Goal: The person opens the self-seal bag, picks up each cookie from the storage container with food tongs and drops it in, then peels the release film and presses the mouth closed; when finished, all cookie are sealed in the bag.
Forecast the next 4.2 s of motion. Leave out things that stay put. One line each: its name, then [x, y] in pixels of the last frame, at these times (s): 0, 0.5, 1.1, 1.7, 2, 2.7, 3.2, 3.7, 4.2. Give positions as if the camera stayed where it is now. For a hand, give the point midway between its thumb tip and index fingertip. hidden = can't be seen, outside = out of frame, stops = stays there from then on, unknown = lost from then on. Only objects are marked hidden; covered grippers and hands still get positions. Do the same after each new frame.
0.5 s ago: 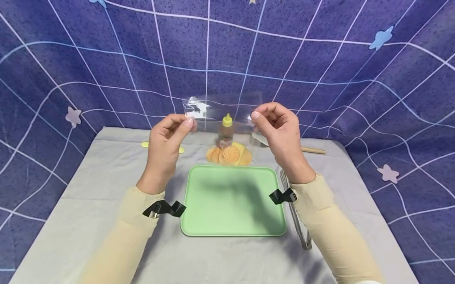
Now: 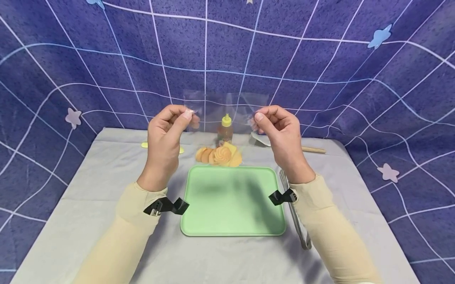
clear self-seal bag with cookies: [224, 132] [222, 131] [220, 131] [222, 135] [222, 144] [224, 148] [223, 146] [211, 153] [174, 187]
left hand: [186, 114] [185, 115] [181, 112] [184, 119] [187, 123] [190, 125] [190, 126] [175, 141] [136, 175]
right hand: [252, 116] [251, 114] [257, 113] [250, 117] [249, 120] [252, 124] [253, 127] [239, 135] [205, 173]

